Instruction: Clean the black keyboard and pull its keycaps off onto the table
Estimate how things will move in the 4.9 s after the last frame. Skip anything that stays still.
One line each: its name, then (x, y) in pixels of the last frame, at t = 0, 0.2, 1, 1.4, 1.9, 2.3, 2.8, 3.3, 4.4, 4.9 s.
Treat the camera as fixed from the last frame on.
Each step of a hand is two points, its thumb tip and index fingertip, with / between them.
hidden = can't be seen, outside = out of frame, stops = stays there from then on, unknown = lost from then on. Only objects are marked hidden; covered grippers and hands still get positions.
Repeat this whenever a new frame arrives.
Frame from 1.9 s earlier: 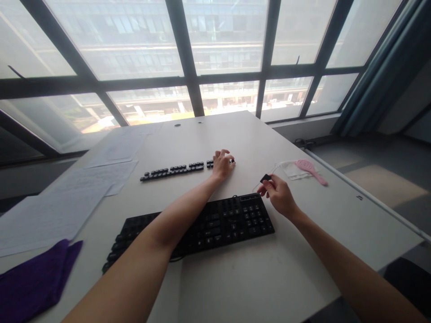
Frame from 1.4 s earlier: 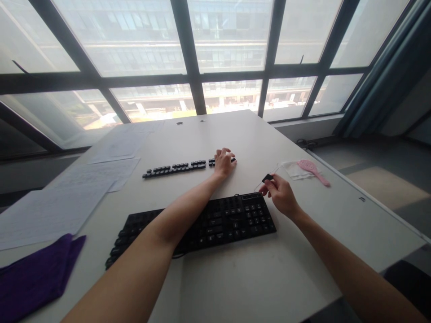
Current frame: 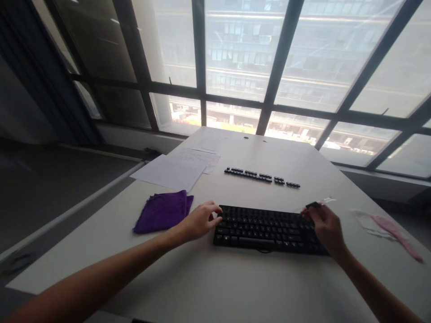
keycap puller: (314, 205) (263, 195) (226, 203) (229, 202) (225, 209) (222, 211) (229, 205) stops
left hand: (222, 219)/(224, 216) (218, 209)/(222, 210) (221, 216)/(222, 218) (221, 210)/(222, 215) (220, 212)/(221, 217) (218, 215)/(222, 218) (225, 224)/(224, 220) stops
right hand: (307, 207)/(304, 210) (260, 198)/(259, 202) (226, 207)/(226, 212) (225, 205)/(226, 213) (221, 214)/(224, 221) (220, 218)/(220, 224) (225, 212)/(223, 217) stops

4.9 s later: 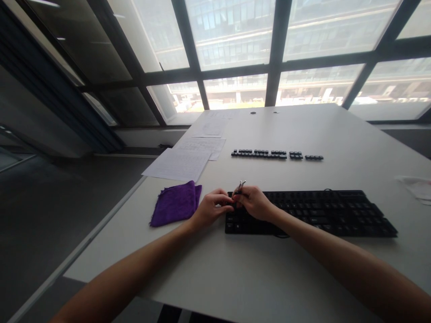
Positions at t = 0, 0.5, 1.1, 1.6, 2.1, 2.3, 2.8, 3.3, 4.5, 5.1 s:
keycap puller: (238, 191) (233, 196) (234, 189) (240, 183) (248, 178) (246, 178) (246, 178) (245, 177) (251, 174) (238, 190)
black keycap: hidden hidden hidden (231, 196) (223, 192) (221, 187) (231, 162) (232, 158) stops
left hand: (236, 209)/(235, 203) (236, 209)/(233, 207) (235, 208)/(235, 204) (234, 205)/(235, 200) (228, 196)/(227, 189) (224, 191)/(224, 185) (230, 163)/(230, 161) (232, 158)/(233, 155) (230, 157)/(232, 151) (234, 197)/(238, 203)
right hand: (233, 197)/(234, 203) (230, 201)/(231, 207) (231, 196)/(233, 202) (233, 187)/(235, 195) (242, 176)/(240, 185) (240, 177)/(239, 186) (239, 178)/(238, 187) (238, 179)/(237, 188) (243, 175)/(241, 184) (233, 195)/(238, 204)

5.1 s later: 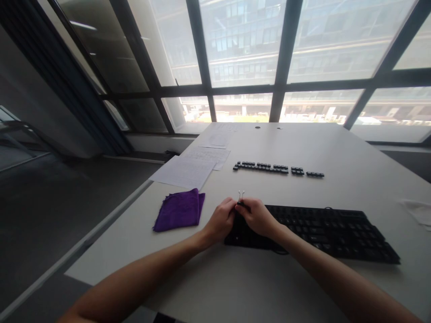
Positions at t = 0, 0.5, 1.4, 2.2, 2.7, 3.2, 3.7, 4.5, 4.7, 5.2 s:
keycap puller: (240, 202) (245, 205) (247, 203) (256, 204) (257, 206) (259, 204) (259, 204) (258, 204) (259, 204) (263, 201)
black keycap: hidden hidden hidden hidden (244, 208) (241, 205) (229, 186) (240, 169) stops
left hand: (236, 208)/(240, 214) (234, 219)/(239, 220) (243, 219)/(243, 218) (244, 219)/(246, 215) (244, 214)/(245, 210) (241, 209)/(244, 207) (232, 187)/(230, 184) (240, 170)/(242, 169) stops
right hand: (236, 206)/(240, 215) (240, 210)/(241, 215) (242, 208)/(243, 216) (247, 201)/(248, 213) (247, 202)/(250, 214) (250, 201)/(250, 212) (249, 201)/(247, 211) (248, 201)/(247, 211) (248, 200)/(247, 211) (252, 197)/(250, 208)

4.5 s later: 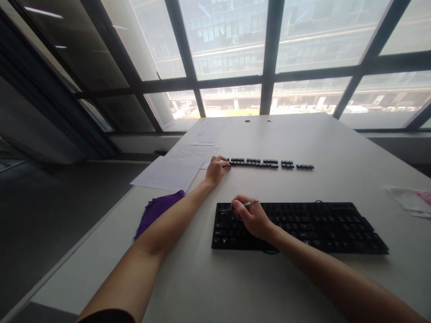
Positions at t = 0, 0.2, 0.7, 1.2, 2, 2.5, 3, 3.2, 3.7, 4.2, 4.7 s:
keycap puller: (245, 205) (246, 205) (250, 201) (243, 201) (233, 200) (245, 207) (243, 204) (242, 206) (249, 201) stops
left hand: (229, 168)/(231, 167) (229, 168)/(231, 166) (229, 168)/(230, 166) (230, 170)/(233, 170) (231, 208)/(232, 212) (232, 209)/(235, 211) (232, 213)/(236, 212) (237, 225)/(239, 216) (238, 219)/(240, 213) (234, 214)/(236, 202) (235, 215)/(238, 214)

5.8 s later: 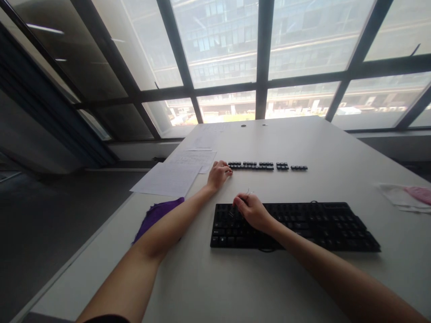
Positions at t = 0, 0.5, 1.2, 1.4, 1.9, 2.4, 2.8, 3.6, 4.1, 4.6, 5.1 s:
keycap puller: (244, 198) (244, 199) (249, 193) (246, 196) (243, 200) (240, 203) (238, 204) (248, 200) (248, 199) (252, 197) (249, 199)
left hand: (232, 173)/(232, 173) (231, 171)/(232, 169) (227, 173)/(230, 172) (232, 193)/(236, 193) (234, 207)/(238, 208) (236, 207)/(237, 209) (234, 207)/(237, 209) (243, 222)/(240, 217) (242, 220)/(241, 217) (242, 219)/(243, 212) (238, 214)/(241, 200)
right hand: (234, 199)/(235, 208) (234, 199)/(235, 208) (237, 194)/(236, 200) (237, 194)/(239, 206) (233, 204)/(237, 210) (231, 210)/(234, 215) (230, 206)/(236, 219) (240, 200)/(241, 215) (241, 199)/(242, 215) (244, 195)/(244, 209) (242, 193)/(243, 207)

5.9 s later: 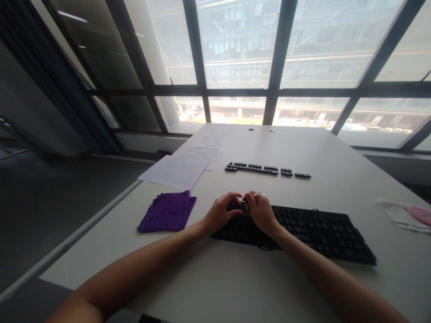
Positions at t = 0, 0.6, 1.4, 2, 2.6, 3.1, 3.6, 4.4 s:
black keycap: (241, 202) (230, 189) (238, 169) stops
left hand: (244, 212)/(242, 199) (233, 190)/(233, 188) (239, 171)/(240, 169) (238, 170)/(240, 169) (239, 182)/(244, 180) (240, 204)/(243, 208) (243, 205)/(244, 209) (244, 210)/(247, 213)
right hand: (246, 193)/(244, 204) (251, 187)/(246, 199) (250, 187)/(246, 199) (251, 187)/(246, 199) (246, 194)/(247, 203) (244, 200)/(248, 210) (240, 202)/(243, 211) (249, 205)/(250, 211)

